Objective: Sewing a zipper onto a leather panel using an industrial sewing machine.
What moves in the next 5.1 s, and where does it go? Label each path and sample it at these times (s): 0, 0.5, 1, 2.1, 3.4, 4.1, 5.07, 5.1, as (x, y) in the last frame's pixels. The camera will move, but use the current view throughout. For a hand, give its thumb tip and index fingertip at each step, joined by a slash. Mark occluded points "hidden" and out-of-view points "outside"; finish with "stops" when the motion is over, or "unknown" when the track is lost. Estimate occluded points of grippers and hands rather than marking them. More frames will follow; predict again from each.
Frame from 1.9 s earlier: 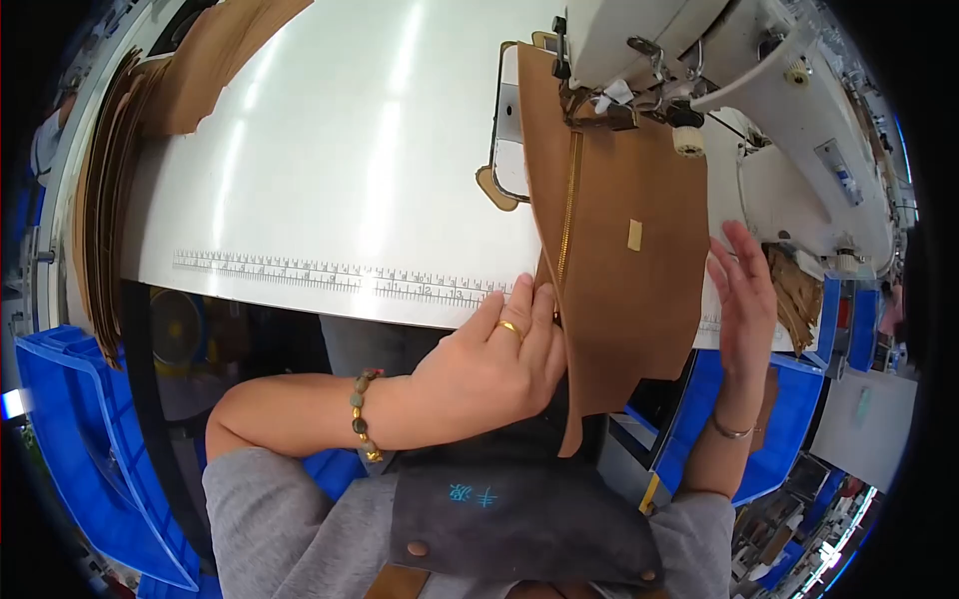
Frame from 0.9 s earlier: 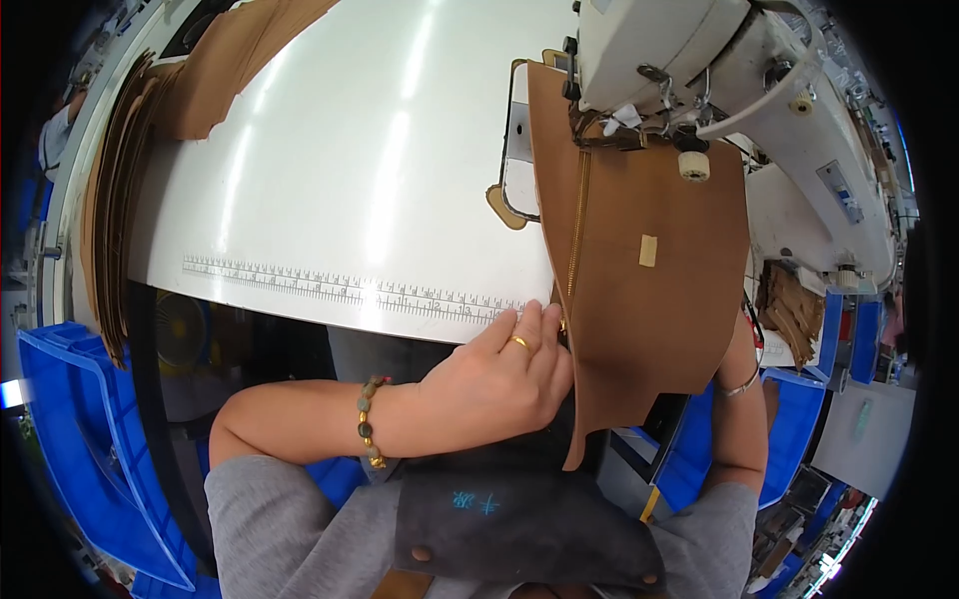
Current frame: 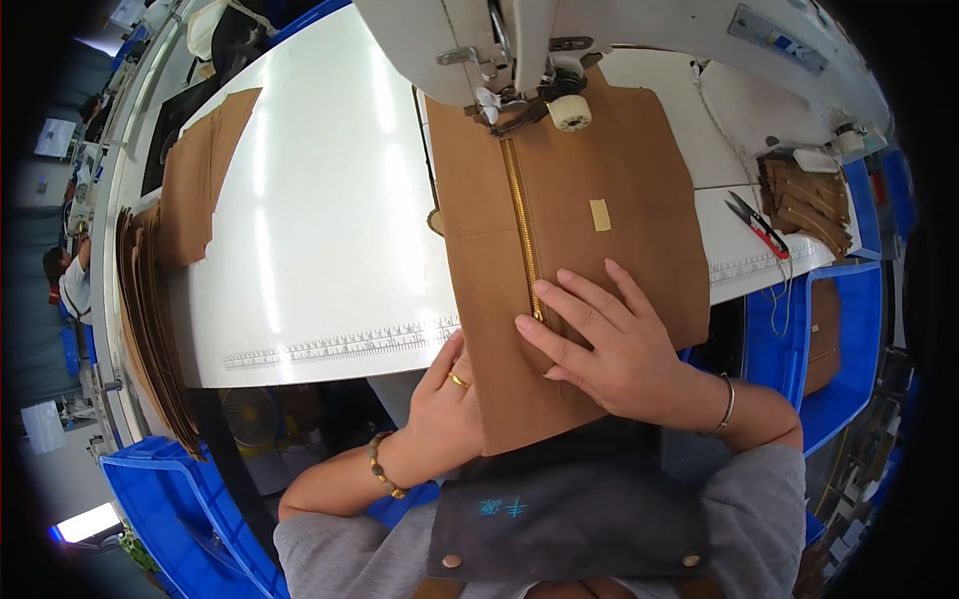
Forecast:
large brown leather panel with gold zipper: (566, 247) (578, 241) (567, 235) (560, 220) (552, 183) (550, 168) (544, 145) (543, 145)
left hand: (511, 391)/(530, 351) (460, 279)/(478, 236) (514, 320)/(511, 235) (516, 276)/(502, 180) (515, 232)/(492, 144) (518, 275)/(511, 211) (507, 204)/(499, 151) (507, 204)/(500, 150)
right hand: (550, 374)/(527, 321) (548, 380)/(533, 326) (556, 368)/(533, 320) (549, 287)/(530, 210) (530, 242)/(522, 157) (546, 267)/(534, 199) (531, 217)/(527, 154) (532, 217)/(528, 155)

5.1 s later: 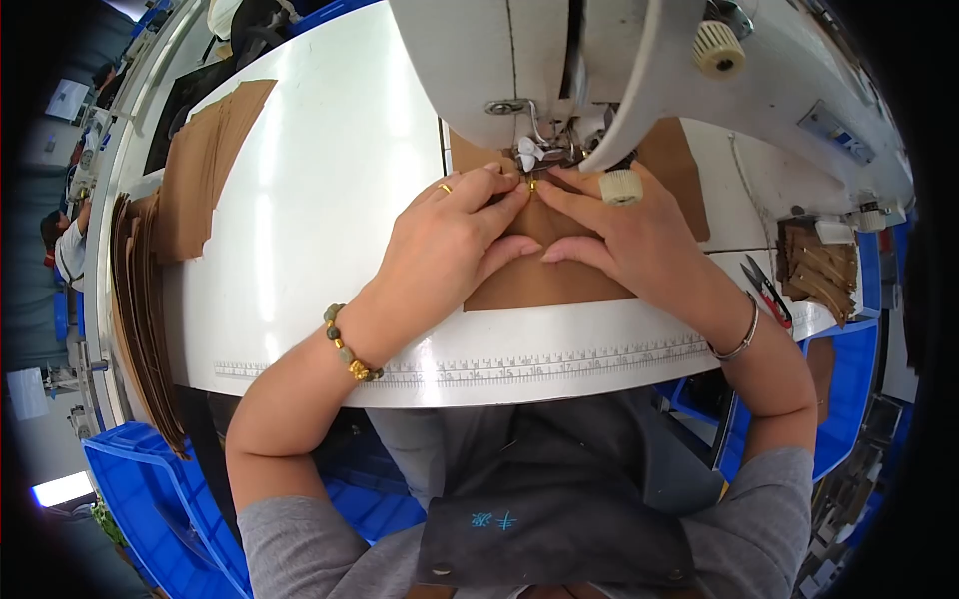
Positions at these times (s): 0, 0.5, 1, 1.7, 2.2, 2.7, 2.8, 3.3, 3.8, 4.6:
left hand: (524, 245)/(524, 186) (531, 274)/(524, 205) (531, 263)/(518, 193) (533, 253)/(517, 184) (532, 253)/(518, 181) (538, 246)/(526, 181) (539, 246)/(527, 182) (537, 247)/(528, 181) (537, 245)/(527, 181) (573, 369)/(581, 343)
right hand: (548, 261)/(552, 195) (598, 195)/(572, 166) (549, 252)/(545, 191) (550, 240)/(551, 191) (577, 239)/(581, 194) unknown

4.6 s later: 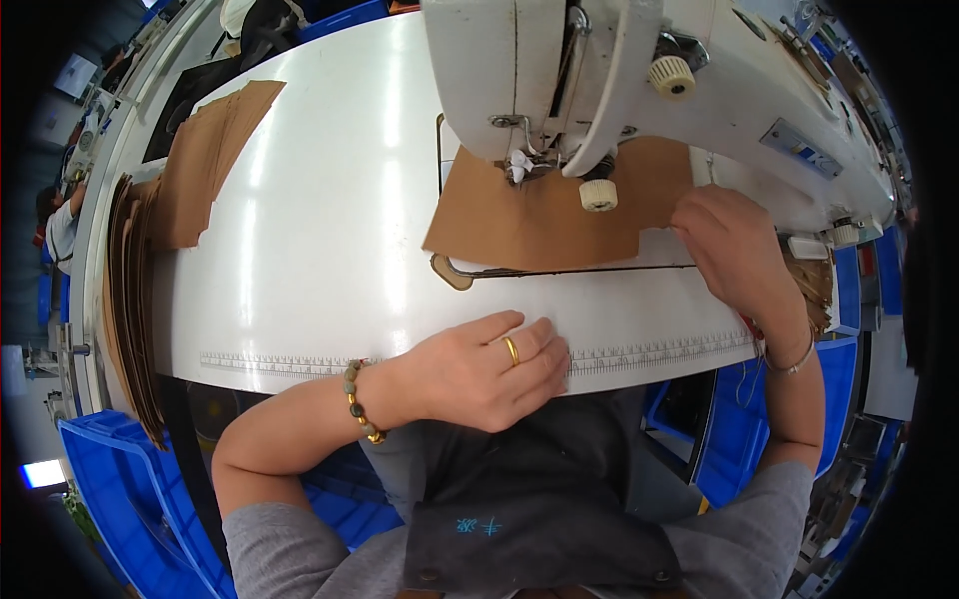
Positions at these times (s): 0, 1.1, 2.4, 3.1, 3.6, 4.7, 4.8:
large brown leather panel with gold zipper: (562, 198) (574, 254) (580, 254) (584, 250) (589, 250) (614, 221) (608, 212)
left hand: (553, 372)/(561, 346) (438, 286)/(434, 265) (524, 284)/(499, 204) (519, 283)/(498, 204) (518, 282)/(500, 203) (532, 334)/(548, 262) (528, 319)/(540, 253)
right hand: (679, 240)/(679, 225) (537, 286)/(534, 220) (530, 260)/(541, 209) (576, 191)/(588, 172) (596, 152)/(621, 142) (360, 258)/(462, 112) (384, 260)/(443, 162)

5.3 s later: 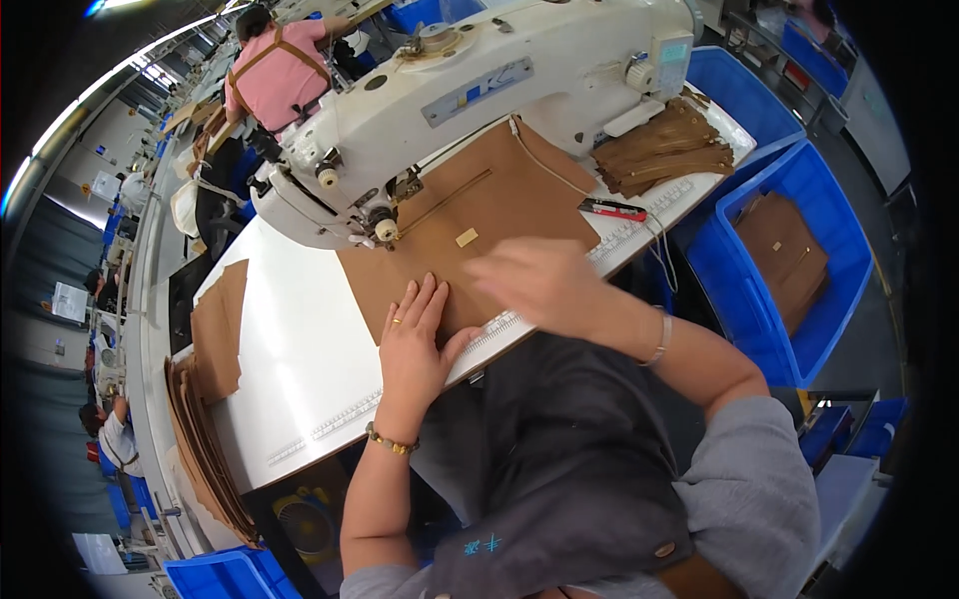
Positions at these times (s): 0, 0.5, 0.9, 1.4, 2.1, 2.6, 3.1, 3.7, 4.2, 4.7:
large brown leather panel with gold zipper: (462, 229) (466, 243) (523, 331) (508, 318) (514, 325) (499, 352) (754, 183) (775, 248) stops
red and black thread snips: (614, 210) (614, 192) (657, 229) (446, 274) (460, 244) (612, 210) stops
brown zipper with gold teeth: hidden hidden hidden hidden hidden hidden hidden hidden (679, 160) (484, 347)
left hand: (467, 328)/(441, 287) (449, 334)/(446, 305) (493, 431)/(495, 398) (507, 409)/(463, 359) (490, 402)/(457, 368) (434, 416)/(425, 394) (380, 410)/(357, 383) (387, 404)/(363, 380) (393, 405)/(372, 384) (400, 371)/(385, 343)
right hand: (493, 287)/(478, 267) (638, 211)/(623, 195) (651, 218)/(639, 218) (464, 278)/(448, 273) (474, 246)/(458, 241) (525, 284)/(538, 251) (839, 218)/(829, 217) (747, 188)/(746, 175) (716, 156)/(717, 145) (528, 295)/(514, 285)

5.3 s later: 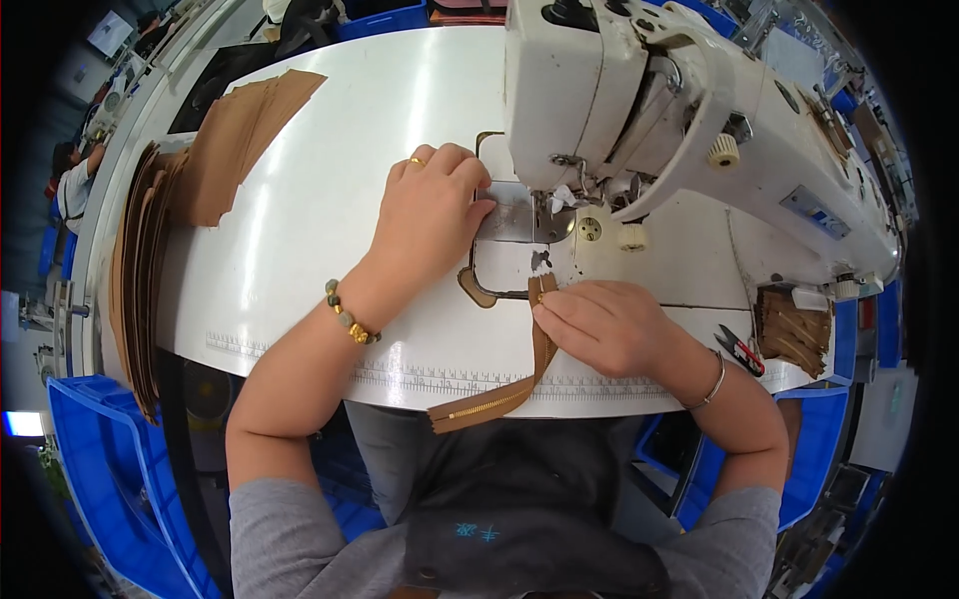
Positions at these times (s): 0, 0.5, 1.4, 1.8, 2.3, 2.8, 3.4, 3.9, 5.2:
brown zipper with gold teeth: (524, 382) (519, 386) (532, 372) (541, 378) (596, 381) (590, 349) (583, 342) (583, 330) (594, 462)
small brown rectangular leather piece: (247, 138) (247, 138) (239, 136) (347, 227) (542, 351) (554, 333) (558, 333) (562, 321) (565, 307)
left hand: (485, 208)/(488, 192) (495, 211)/(513, 182) (212, 176)/(214, 178) (311, 261)/(322, 228) (479, 349)/(474, 323) (494, 292)/(503, 270) (513, 297)/(535, 243) (517, 273)/(531, 222) (510, 295)/(536, 244)
right hand: (558, 331)/(547, 315) (557, 322)/(549, 303) (562, 301)/(553, 289) (558, 309)/(544, 289) (590, 312)/(562, 288) (558, 294)/(556, 261) (571, 279)/(557, 251) (574, 254)/(564, 240) (578, 408)/(567, 387)

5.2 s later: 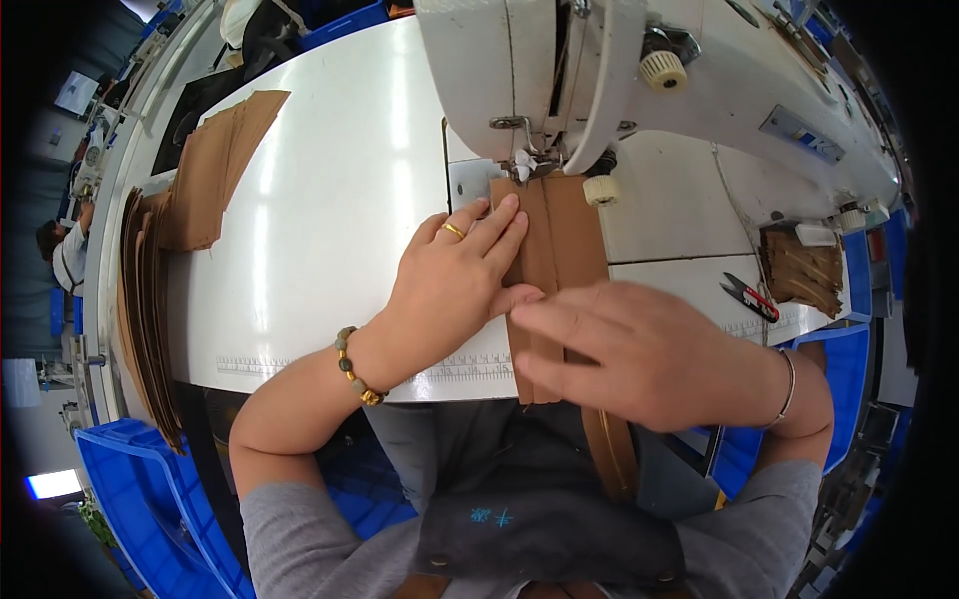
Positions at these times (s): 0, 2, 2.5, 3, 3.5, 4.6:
brown zipper with gold teeth: (607, 434) (537, 307) (533, 304) (536, 303) (534, 299) (549, 293)
small brown rectangular leather piece: (551, 277) (570, 304) (570, 305) (570, 303) (568, 303) (575, 300)
left hand: (502, 273)/(518, 217) (502, 295)/(504, 221) (506, 296)/(505, 219) (506, 305)/(504, 218) (510, 300)/(507, 214) (522, 287)/(530, 225)
right hand: (583, 379)/(568, 359) (534, 259)/(527, 240) (544, 288)/(528, 228) (549, 299)/(529, 231) (552, 296)/(532, 223) (564, 297)/(552, 242)

